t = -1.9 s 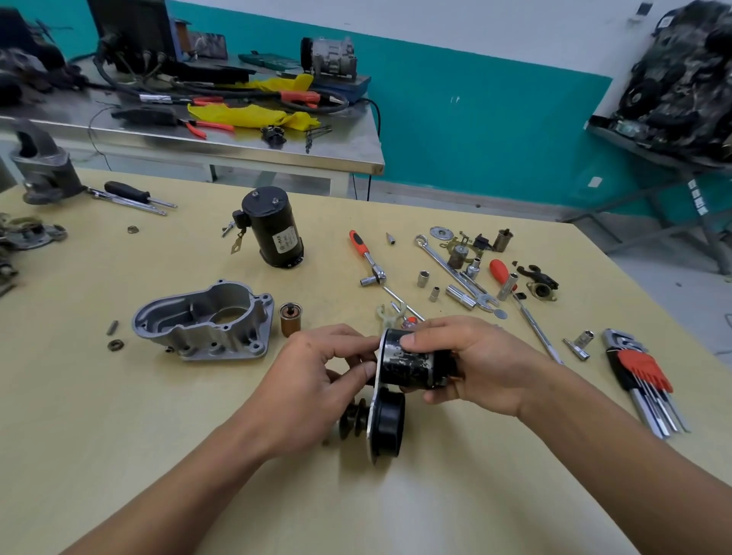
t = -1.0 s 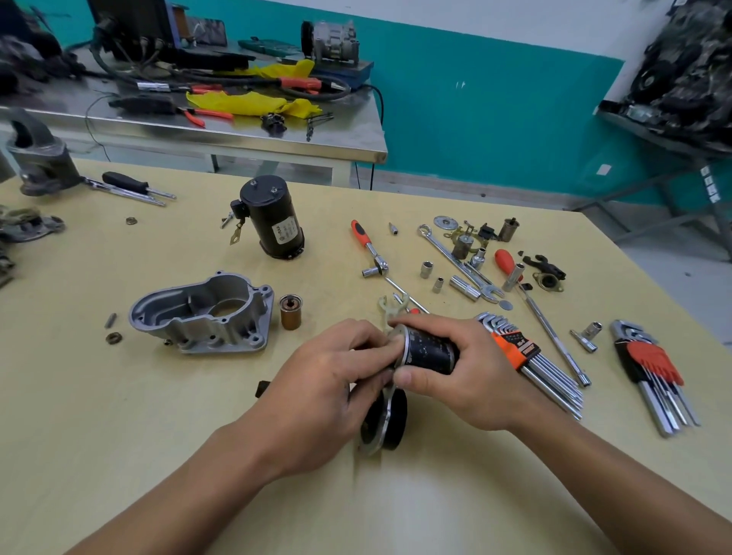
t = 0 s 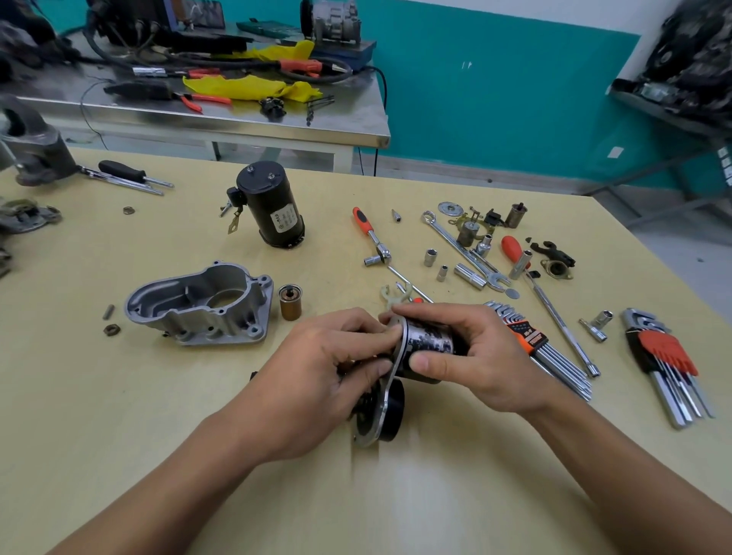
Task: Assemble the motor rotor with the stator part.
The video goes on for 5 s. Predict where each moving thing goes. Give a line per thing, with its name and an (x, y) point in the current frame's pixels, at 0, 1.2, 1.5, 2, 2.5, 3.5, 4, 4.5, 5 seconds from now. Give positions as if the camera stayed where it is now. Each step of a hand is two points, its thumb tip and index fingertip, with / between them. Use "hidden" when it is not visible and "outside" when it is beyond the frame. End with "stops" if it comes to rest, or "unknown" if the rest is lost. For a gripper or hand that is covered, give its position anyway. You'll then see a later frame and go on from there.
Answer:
starter drive assembly with pinion and black solenoid: (395, 378) (387, 388) stops
left hand: (384, 359)/(411, 333) (384, 363)/(407, 336) (383, 370)/(400, 343) (387, 370)/(385, 366) (384, 367)/(389, 368) (384, 370)/(395, 361) (386, 366)/(396, 352) (387, 366)/(388, 347) (384, 370)/(392, 361)
right hand: (410, 358)/(394, 308) (385, 357)/(376, 320) (390, 359)/(381, 323) stops

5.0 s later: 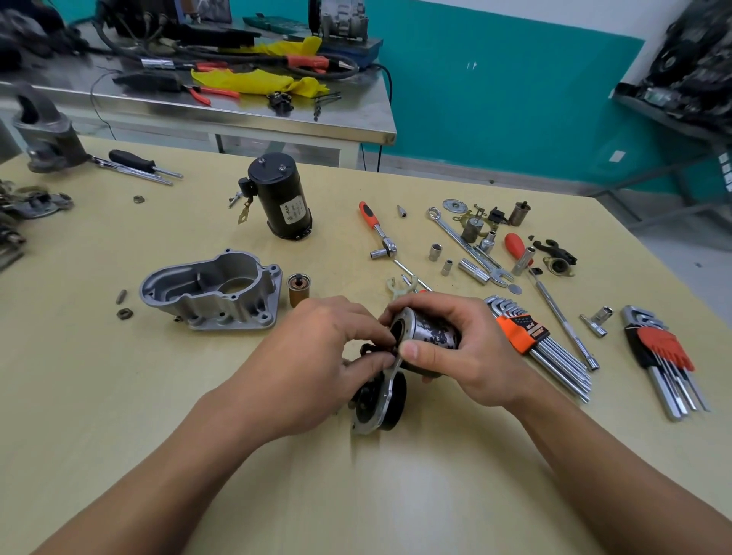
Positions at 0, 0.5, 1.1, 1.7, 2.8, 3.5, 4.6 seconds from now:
starter drive assembly with pinion and black solenoid: (392, 375) (394, 377) (394, 377) (396, 380) (377, 386) (386, 388) (394, 390)
small screw: hidden hidden hidden hidden hidden (377, 287) (407, 341)
left hand: (393, 355)/(401, 347) (392, 358)/(402, 352) (393, 357)/(406, 350) (207, 224)/(212, 210) (179, 260)/(173, 252) (369, 304)/(374, 285) (405, 350)/(405, 336)
right hand: (402, 342)/(389, 312) (404, 343)/(390, 311) (406, 345)/(391, 310) (434, 343)/(415, 310) (420, 349)/(394, 322) (428, 340)/(405, 317) (432, 328)/(407, 294)

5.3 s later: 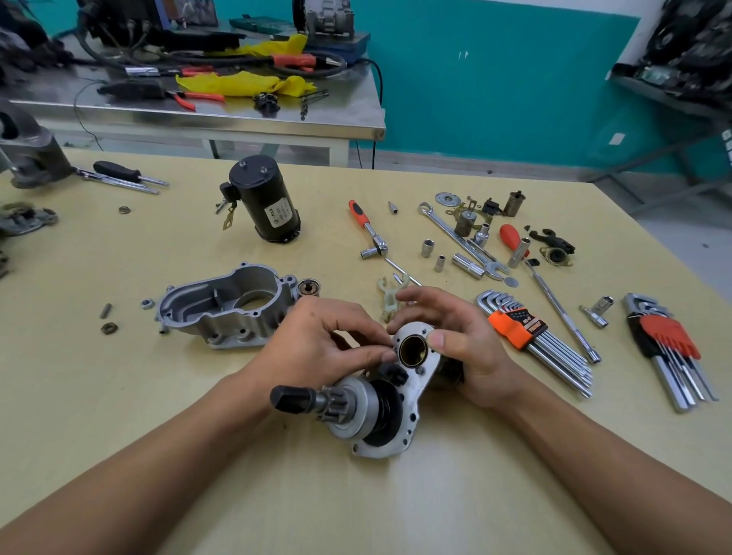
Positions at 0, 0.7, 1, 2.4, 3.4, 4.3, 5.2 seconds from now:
starter drive assembly with pinion and black solenoid: (383, 397) (383, 398) (382, 397) (381, 397) (367, 383) (339, 367) (347, 367)
L-key set in orange holder: (526, 334) (526, 334) (526, 334) (526, 334) (526, 334) (517, 317) (511, 295)
left hand: (394, 353)/(394, 341) (395, 355)/(398, 344) (389, 357)/(399, 328) (393, 354)/(398, 337) (384, 335)/(404, 314) (380, 358)/(400, 314) (478, 264)/(501, 261)
right hand: (420, 328)/(395, 293) (420, 329)/(395, 291) (420, 329)/(395, 292) (418, 328)/(395, 290) (395, 306)/(381, 285) (491, 331)/(538, 326) (454, 300)/(464, 295)

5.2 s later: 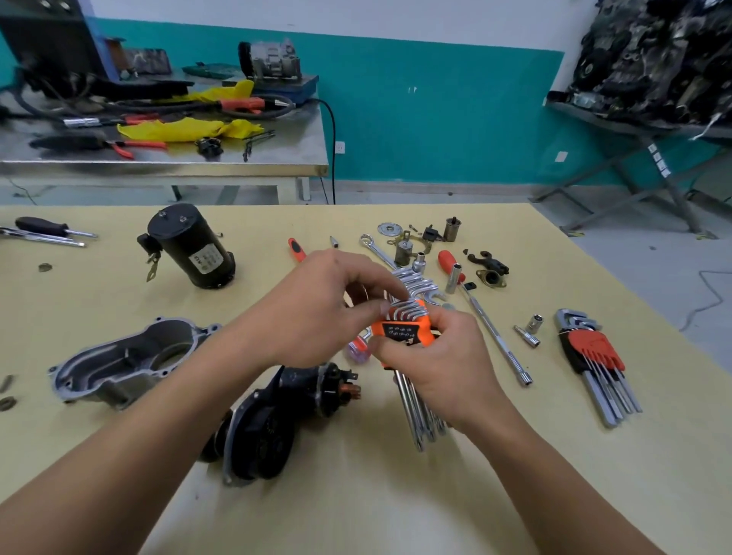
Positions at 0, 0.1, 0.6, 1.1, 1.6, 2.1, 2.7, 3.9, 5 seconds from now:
starter drive assembly with pinion and black solenoid: (278, 418) (278, 418) (278, 418) (278, 418) (278, 418) (278, 418) (278, 418) (278, 418) (314, 381)
L-key set in orange holder: (407, 334) (409, 335) (414, 331) (418, 330) (427, 328) (421, 333) (412, 331) (400, 348) (375, 413)
single silver L-shaped key: hidden hidden hidden hidden hidden hidden hidden (294, 277) (335, 324)
left hand: (387, 301)/(408, 296) (393, 302)/(415, 294) (383, 314)/(396, 305) (397, 327)/(408, 321) (419, 317)/(425, 312) (412, 319)/(421, 310) (411, 299)/(413, 299) (263, 232)/(266, 229) (339, 397)/(278, 392)
right hand: (368, 339)/(378, 334) (369, 340)/(379, 334) (373, 335)/(382, 328) (376, 330)/(387, 331) (379, 326)/(395, 331) (376, 341)/(396, 344) (382, 344)/(394, 343) (404, 365)/(447, 373) (325, 308)/(313, 338)

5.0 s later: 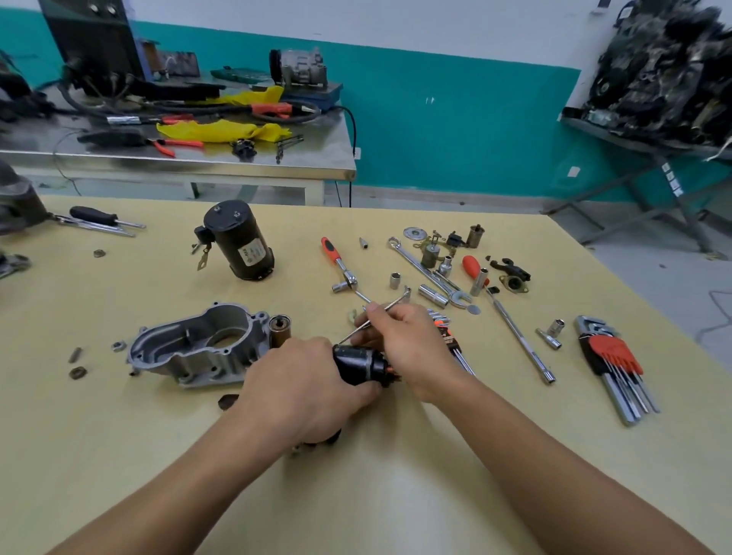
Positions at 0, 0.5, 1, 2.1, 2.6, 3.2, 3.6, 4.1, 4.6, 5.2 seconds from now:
starter drive assembly with pinion and black solenoid: (352, 368) (374, 392) (364, 360) (346, 339) (326, 346) stops
single silver L-shaped key: (377, 316) (395, 302) (428, 317) (420, 280) (370, 283) (370, 291) stops
left hand: (384, 381)/(328, 374) (374, 417)/(365, 357) (376, 387)/(401, 339) (359, 359)/(363, 314) (338, 370)/(342, 324) (337, 370)/(342, 323) (335, 367)/(339, 319) (334, 367)/(340, 320) stops
right hand: (368, 301)/(358, 327) (379, 292)/(357, 307) (430, 300)/(405, 317) (406, 252)/(400, 300) (353, 276)/(357, 307) (350, 288)/(355, 316) (359, 297)/(357, 317) (345, 297)/(342, 299) (349, 294)/(358, 308) (353, 286)/(360, 302)

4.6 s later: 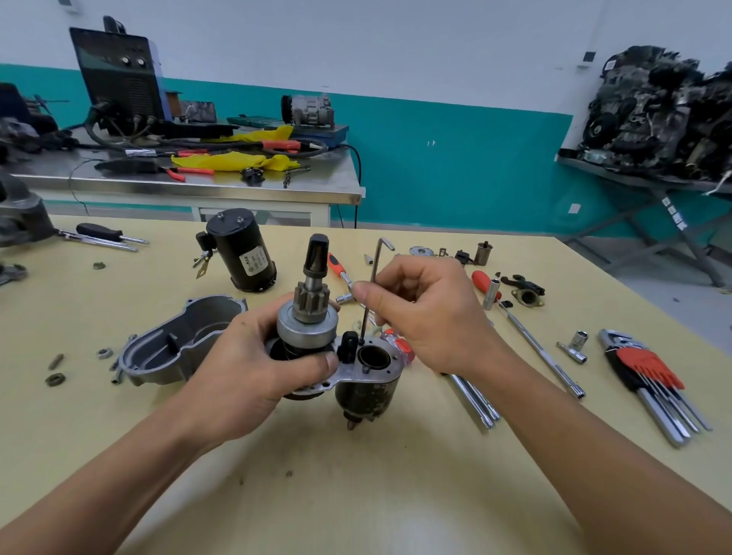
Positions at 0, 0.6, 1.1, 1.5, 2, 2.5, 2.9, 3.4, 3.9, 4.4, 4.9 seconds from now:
single silver L-shaped key: (371, 286) (372, 282) (373, 291) (368, 285) (375, 292) (405, 263) (384, 302) (372, 304) stops
left hand: (336, 361)/(344, 315) (338, 362)/(342, 317) (335, 365)/(339, 323) (337, 365)/(343, 321) (346, 369)/(342, 320) (332, 361)/(338, 324) (332, 362)/(335, 328) (335, 361)/(339, 327) (343, 366)/(341, 320) (337, 363)/(341, 320) (333, 362)/(338, 331)
right hand: (353, 284)/(363, 298) (357, 276)/(365, 291) (362, 274)/(352, 294) (341, 274)/(360, 298) (356, 275)/(374, 306) (388, 243)/(388, 273) (376, 284)/(369, 306) (361, 302)/(350, 318) (356, 293)/(339, 302) (355, 306)/(360, 314) (345, 308)/(374, 331)

